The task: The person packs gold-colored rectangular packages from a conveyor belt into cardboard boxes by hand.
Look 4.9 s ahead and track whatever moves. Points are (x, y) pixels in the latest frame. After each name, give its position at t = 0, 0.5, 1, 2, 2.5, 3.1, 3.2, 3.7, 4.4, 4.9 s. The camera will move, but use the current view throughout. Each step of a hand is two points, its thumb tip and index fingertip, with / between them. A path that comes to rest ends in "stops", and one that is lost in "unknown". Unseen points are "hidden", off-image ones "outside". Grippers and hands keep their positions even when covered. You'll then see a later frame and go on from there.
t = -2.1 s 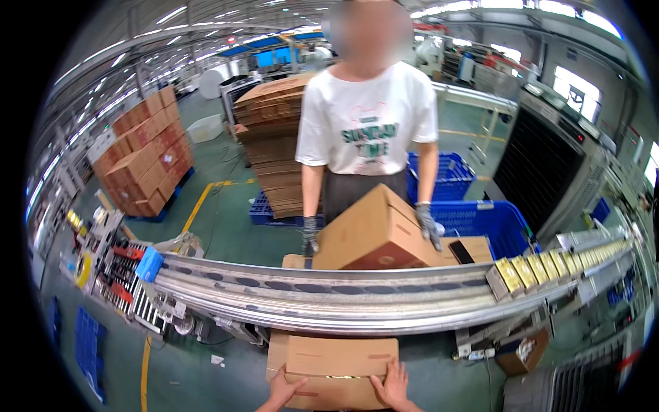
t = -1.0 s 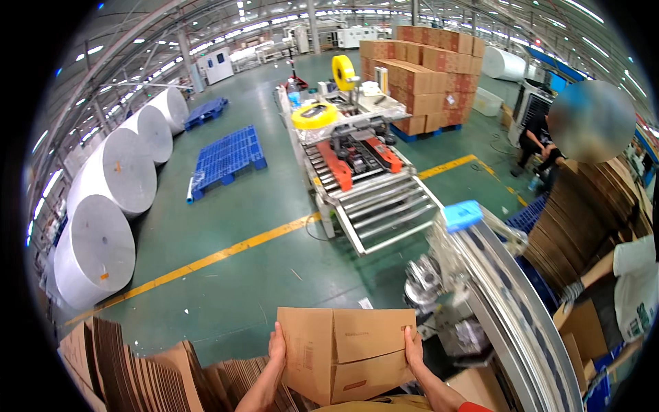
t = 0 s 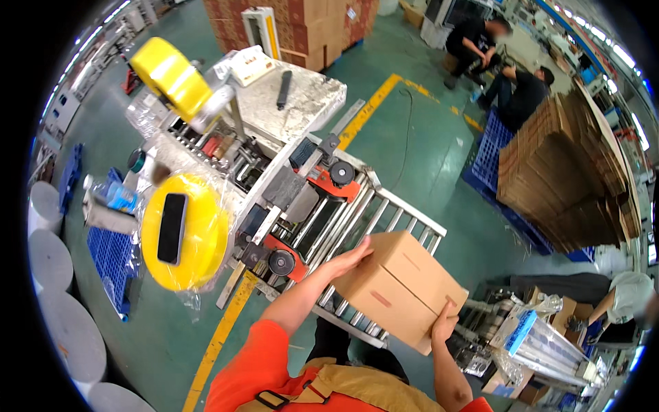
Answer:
closed cardboard box: (402, 288) (371, 252) (324, 225) hidden hidden hidden hidden hidden hidden hidden
foldable cardboard carton: hidden hidden hidden outside outside hidden outside (569, 398) (563, 400) (559, 404)
left hand: (374, 242)/(378, 250) (369, 240)/(366, 215) (352, 239)/(340, 217) (469, 391)/(469, 382) (513, 389)/(513, 383) outside outside/(559, 411) (554, 397)/(553, 385) (546, 398)/(542, 399) outside/(524, 408)
right hand: (450, 304)/(451, 318) (414, 268)/(428, 281) (346, 260)/(355, 254) outside outside outside outside (561, 397)/(572, 391) (559, 403)/(560, 401) (562, 392)/(570, 387)

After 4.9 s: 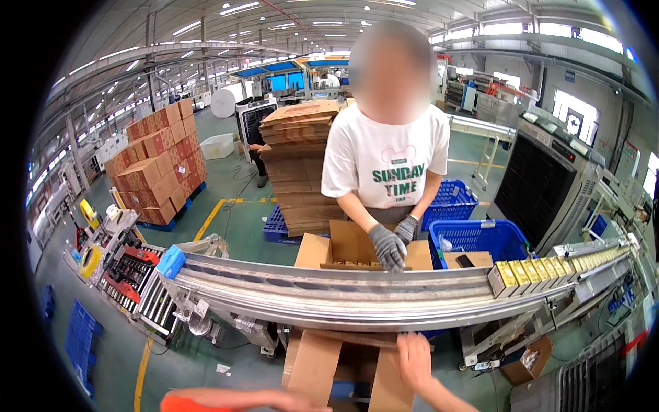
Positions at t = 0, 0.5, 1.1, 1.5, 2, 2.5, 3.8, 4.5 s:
foldable cardboard carton: (350, 373) (329, 357) (342, 357) (334, 359) (350, 359) (337, 365) stops
left hand: (326, 409)/(318, 401) (302, 349)/(301, 333) (297, 348)/(298, 348) (289, 344)/(288, 340) (288, 336)/(293, 341) (278, 346)/(282, 351) (291, 353)/(284, 351) (296, 357)/(290, 357)
right hand: (393, 357)/(399, 340) (404, 357)/(413, 362) (297, 375)/(304, 362) (391, 362)/(406, 359) (413, 361)/(412, 367) (389, 359)/(395, 366) (382, 373)/(387, 379) (388, 376)/(396, 382)

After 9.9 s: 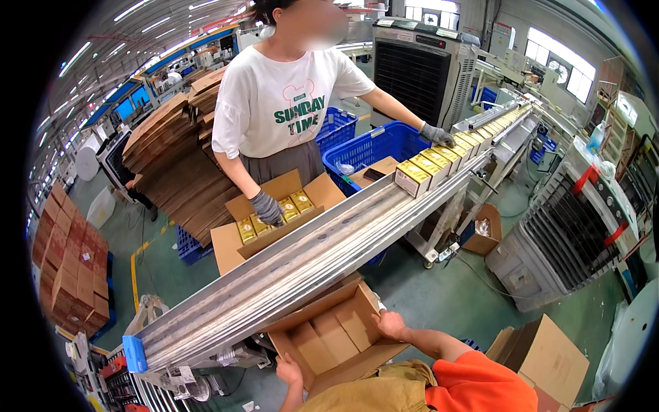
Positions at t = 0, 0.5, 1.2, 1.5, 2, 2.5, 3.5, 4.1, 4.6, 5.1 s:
foldable cardboard carton: (332, 338) (331, 340) (335, 339) (335, 339) (335, 341) (338, 342) (334, 334) (336, 334) (345, 337) (345, 337)
row of five gold packages: hidden hidden hidden hidden hidden (424, 166) (424, 166) (418, 169) (350, 211) (329, 312)
left hand: (286, 354)/(281, 357) (287, 355)/(281, 358) (289, 355)/(283, 357) (289, 355)/(282, 357) (289, 355)/(282, 357) (288, 356)/(283, 359) (287, 347)/(282, 351) (303, 338)/(290, 341) (310, 242)/(294, 243) (315, 348)/(291, 344)

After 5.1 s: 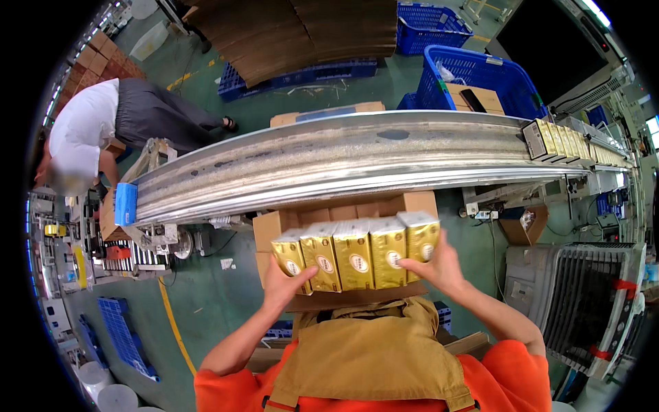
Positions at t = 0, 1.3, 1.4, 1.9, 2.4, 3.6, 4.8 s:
row of five gold packages: (551, 141) (516, 145) (511, 144) (412, 143) (358, 229) (345, 220) (342, 227)
row of five gold packages: hidden hidden hidden (563, 135) (563, 135) (563, 135) (362, 172)
left hand: (315, 268)/(290, 246) (439, 209)/(436, 200) (438, 192)/(433, 184) (390, 142)/(376, 133) (318, 257)/(280, 235) (368, 241)/(359, 230) (307, 200)/(274, 178)
right hand: (401, 262)/(430, 229) (562, 140)/(568, 144) (554, 137)/(561, 146) (463, 146)/(480, 135) (397, 246)/(437, 206) (498, 169)/(498, 166) (423, 179)/(447, 147)

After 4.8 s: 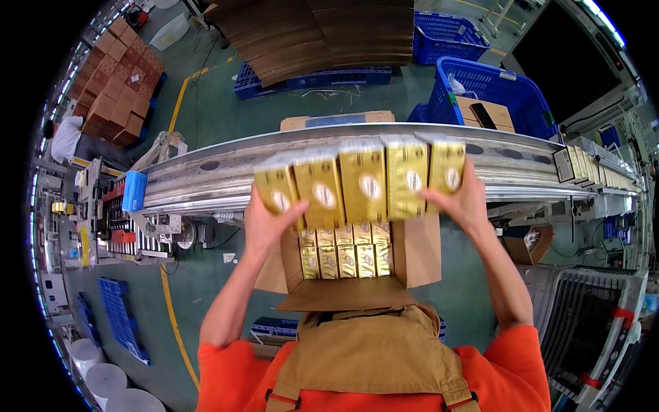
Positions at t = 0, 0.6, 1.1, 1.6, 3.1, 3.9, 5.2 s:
row of five gold packages: (360, 183) (346, 267) stops
row of five gold packages: (577, 166) (577, 166) (577, 166) (559, 161) (342, 236) (348, 226) (384, 221)
row of five gold packages: hidden hidden hidden (587, 173) (587, 173) (587, 173) (490, 150)
left hand: (306, 205)/(277, 181) (316, 280)/(311, 272) (382, 246)/(380, 241) (433, 182)/(427, 183) (315, 248)/(287, 230) (346, 252)/(339, 238) (439, 148)/(417, 138)
right hand: (422, 194)/(451, 163) (381, 272)/(383, 269) (446, 232)/(445, 230) (574, 164)/(580, 169) (378, 246)/(406, 227) (371, 256)/(377, 241) (520, 162)/(531, 156)

